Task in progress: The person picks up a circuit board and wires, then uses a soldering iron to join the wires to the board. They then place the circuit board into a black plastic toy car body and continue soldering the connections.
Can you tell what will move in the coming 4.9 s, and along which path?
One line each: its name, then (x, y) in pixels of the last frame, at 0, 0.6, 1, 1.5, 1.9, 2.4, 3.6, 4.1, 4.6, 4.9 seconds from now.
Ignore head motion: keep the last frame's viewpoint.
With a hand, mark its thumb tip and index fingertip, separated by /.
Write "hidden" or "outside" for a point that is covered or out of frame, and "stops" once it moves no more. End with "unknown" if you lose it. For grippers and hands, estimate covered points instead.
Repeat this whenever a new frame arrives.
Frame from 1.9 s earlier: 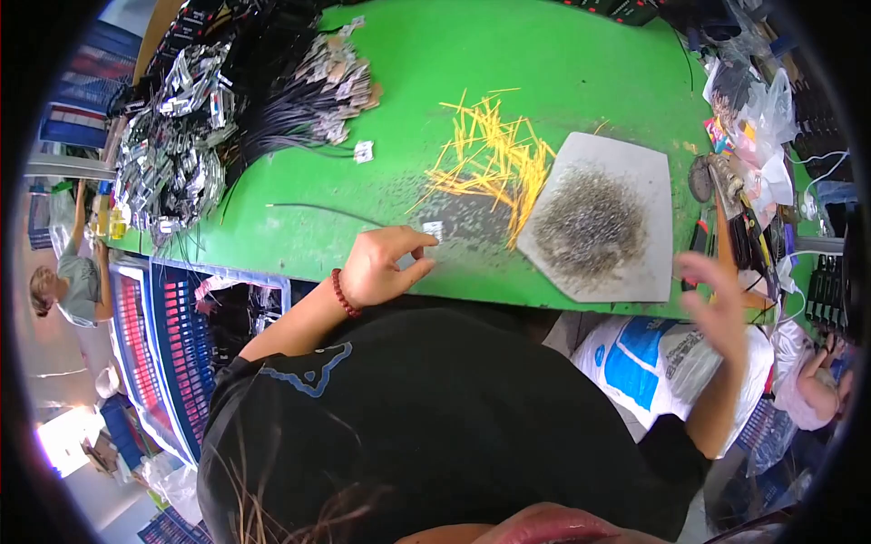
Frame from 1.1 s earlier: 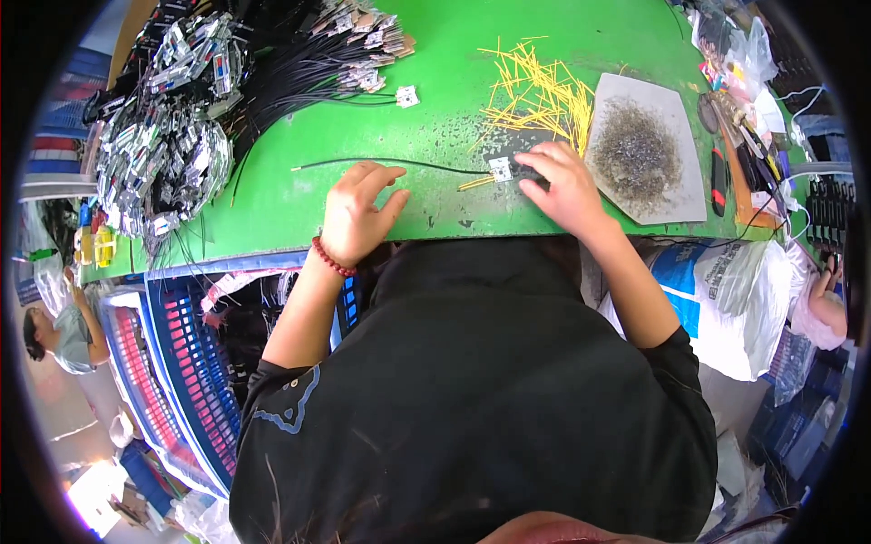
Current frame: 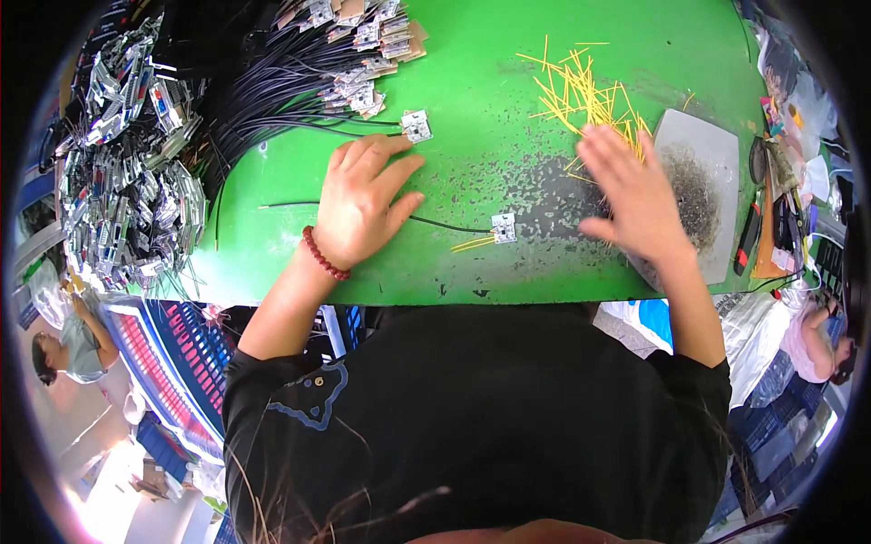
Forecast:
small white circuit board with black cable and yellow leads: (504, 227) (495, 229) (481, 164) (486, 160) (498, 159) (483, 164) stops
chrome plastic part with black wires: hidden hidden hidden hidden hidden hidden outside (515, 47) (273, 180) (279, 194)
pile of short yellow wires: (588, 101) (600, 125) stops
left hand: (410, 197)/(417, 159) (421, 237)/(422, 229) (409, 181)/(408, 176) (400, 188)/(396, 173) (387, 213)/(376, 200) (186, 150)/(187, 146) (508, 3)/outside (540, 8)/outside (258, 165)/(242, 142) (277, 180)/(268, 146)
right hand: (586, 224)/(583, 140) (509, 247)/(501, 203) (493, 174)/(497, 163) (488, 174)/(489, 150) (505, 173)/(503, 138) (493, 225)/(490, 206) (658, 93)/(652, 61) (562, 130)/(600, 128) (505, 213)/(512, 213) (494, 220)/(499, 218)

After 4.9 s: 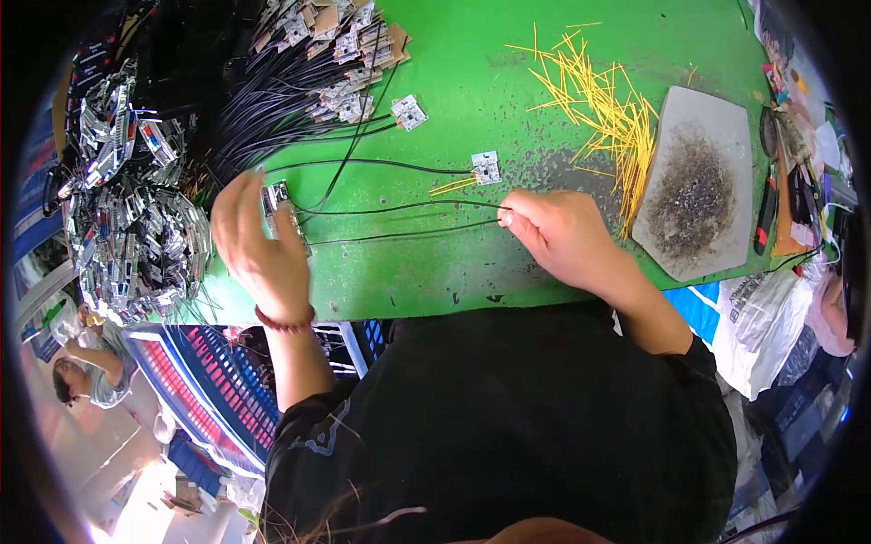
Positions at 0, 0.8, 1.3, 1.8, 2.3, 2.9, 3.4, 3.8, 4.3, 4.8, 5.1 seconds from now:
yellow and black soldering iron: hidden hidden hidden hidden hidden hidden (812, 194) (815, 202) (754, 238) (749, 232) (753, 241)
left hand: (277, 202)/(262, 171) (486, 208)/(486, 197) (487, 201)/(485, 193) (486, 202)/(487, 193) (487, 202)/(486, 196) (475, 195)/(476, 196) (490, 170)/(493, 169) (482, 170)/(483, 172) (481, 170)/(484, 168) (486, 178)/(487, 177) (489, 176)/(490, 175)
right hand: (503, 222)/(508, 219) (514, 184)/(512, 182) (507, 196)/(507, 186) (507, 197)/(509, 188) (514, 205)/(510, 190) (508, 202)/(511, 205) (804, 202)/(798, 199) (815, 169)/(808, 169) (739, 207)/(740, 204) (737, 200)/(739, 199) (744, 214)/(746, 211)

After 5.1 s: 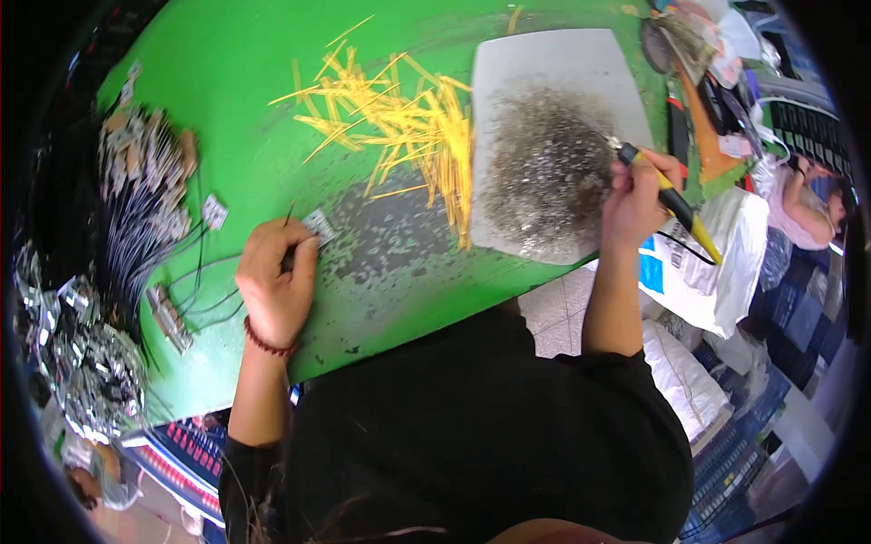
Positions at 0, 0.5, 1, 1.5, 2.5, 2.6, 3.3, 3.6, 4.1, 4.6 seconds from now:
yellow and black soldering iron: (659, 188) (654, 169) (558, 202) (461, 238) (466, 245) (468, 243) (454, 244) (448, 243) (433, 220) (361, 206)
left hand: (305, 238)/(301, 239) (310, 242)/(304, 241) (322, 232)/(316, 234) (322, 228)/(315, 231) (323, 228)/(315, 233) (323, 228)/(315, 233) (321, 223)/(315, 226) (320, 222)/(315, 224) (324, 225)/(317, 227) (326, 241)/(321, 235)
right hand: (639, 157)/(642, 153) (633, 136)/(636, 134) (557, 184)/(557, 171) (443, 233)/(450, 210) (448, 235)/(457, 213) (450, 235)/(457, 213) (427, 239)/(437, 213) (429, 240)/(437, 214) (417, 215)/(416, 168) (331, 196)/(308, 166)

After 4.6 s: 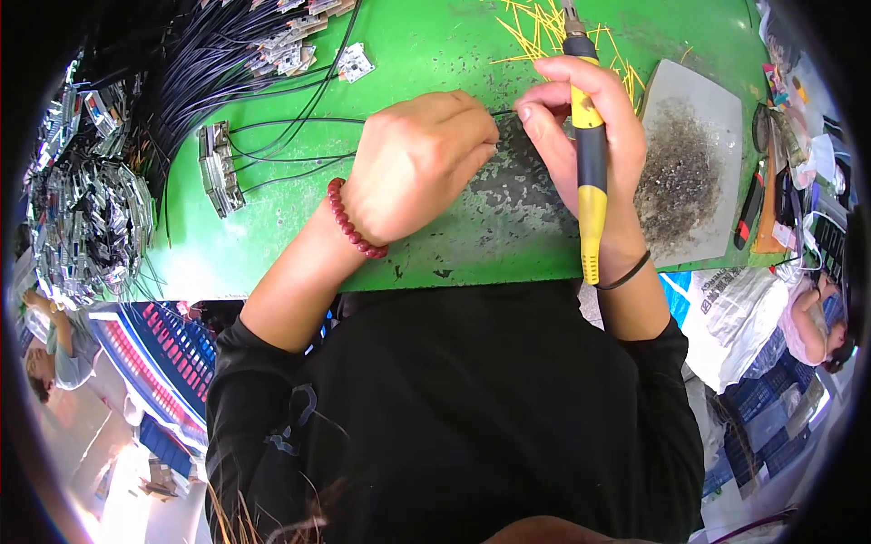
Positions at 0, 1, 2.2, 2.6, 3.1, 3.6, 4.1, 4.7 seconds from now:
yellow and black soldering iron: (588, 129) (606, 168) (630, 188) (624, 187) (628, 187) (625, 189) (629, 163) (621, 181)
left hand: (481, 146)/(486, 137) (489, 145)/(488, 145) (471, 134)/(468, 134) (470, 132)/(467, 134) (470, 128)/(464, 130) (475, 127)/(466, 129) (473, 127)/(464, 129) (354, 28)/(335, 35)
right hand: (523, 105)/(534, 66) (533, 144)/(556, 107) (606, 175)/(604, 156) (592, 173)/(592, 155) (596, 171)/(598, 154) (589, 173)/(590, 156) (615, 166)/(615, 117) (589, 166)/(590, 122)

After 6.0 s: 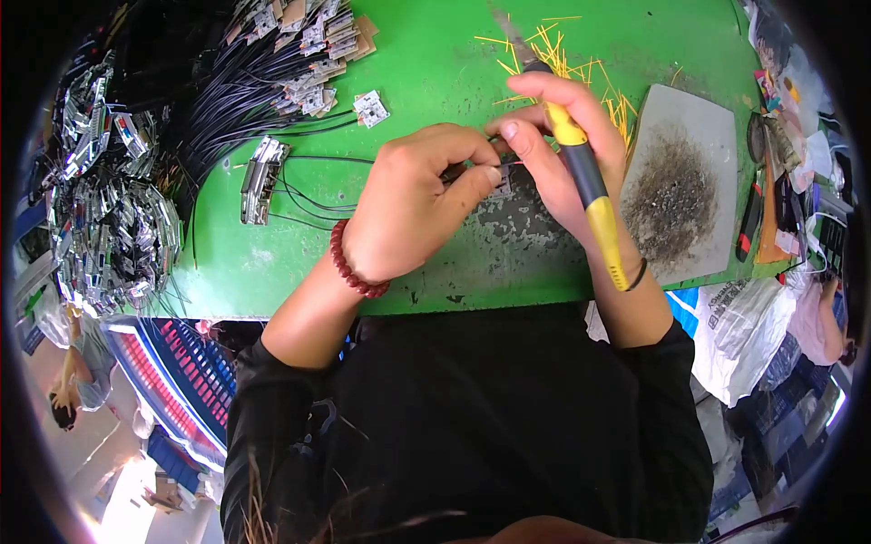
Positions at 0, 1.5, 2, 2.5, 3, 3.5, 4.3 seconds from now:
small white circuit board with black cable and yellow leads: (501, 182) hidden (483, 199) (496, 178) stops
yellow and black soldering iron: (572, 147) (523, 193) (519, 195) (635, 221) (737, 260) (732, 247) (667, 250)
left hand: (492, 177)/(489, 168) (475, 195)/(470, 191) (469, 202)/(465, 199) (485, 187)/(484, 183) (461, 188)/(464, 185) (461, 187)/(462, 186) (474, 185)/(472, 184)
right hand: (503, 129)/(505, 86) (512, 188)/(485, 176) (502, 193)/(477, 173) (605, 199)/(612, 155) (729, 226)/(730, 228) (723, 211)/(726, 214) (651, 232)/(654, 221)

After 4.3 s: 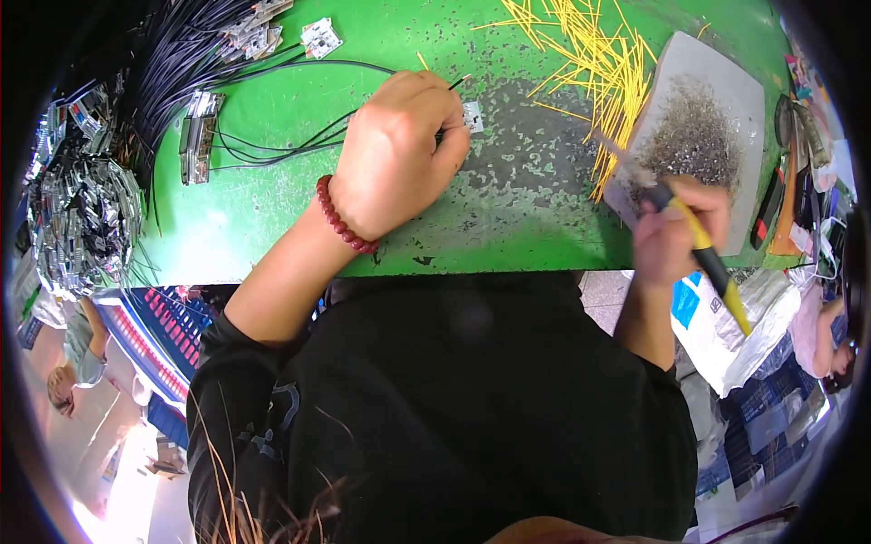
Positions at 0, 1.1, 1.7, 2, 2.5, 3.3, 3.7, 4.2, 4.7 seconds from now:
yellow and black soldering iron: (687, 228) (619, 216) (620, 210) (617, 207) (617, 213) (609, 211) (619, 217) (608, 211) (621, 214)
right hand: (671, 204)/(674, 191) (583, 199)/(599, 175) (580, 190)/(596, 170) (576, 187)/(592, 165) (575, 193)/(592, 172) (565, 190)/(582, 171) (578, 196)/(594, 175) (562, 188)/(580, 167) (584, 197)/(599, 173)

